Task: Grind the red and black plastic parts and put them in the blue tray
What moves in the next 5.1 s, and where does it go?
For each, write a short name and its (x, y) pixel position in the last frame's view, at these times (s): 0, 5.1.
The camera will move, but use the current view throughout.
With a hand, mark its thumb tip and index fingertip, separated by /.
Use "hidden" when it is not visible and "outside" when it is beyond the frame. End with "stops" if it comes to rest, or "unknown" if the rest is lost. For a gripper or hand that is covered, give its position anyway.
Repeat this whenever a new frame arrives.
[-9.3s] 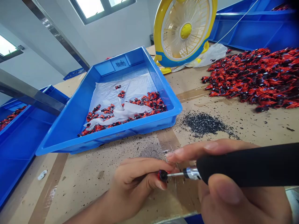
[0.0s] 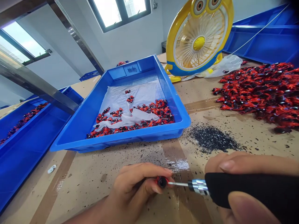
right hand: (227, 184)/(220, 172) (255, 189)/(237, 183)

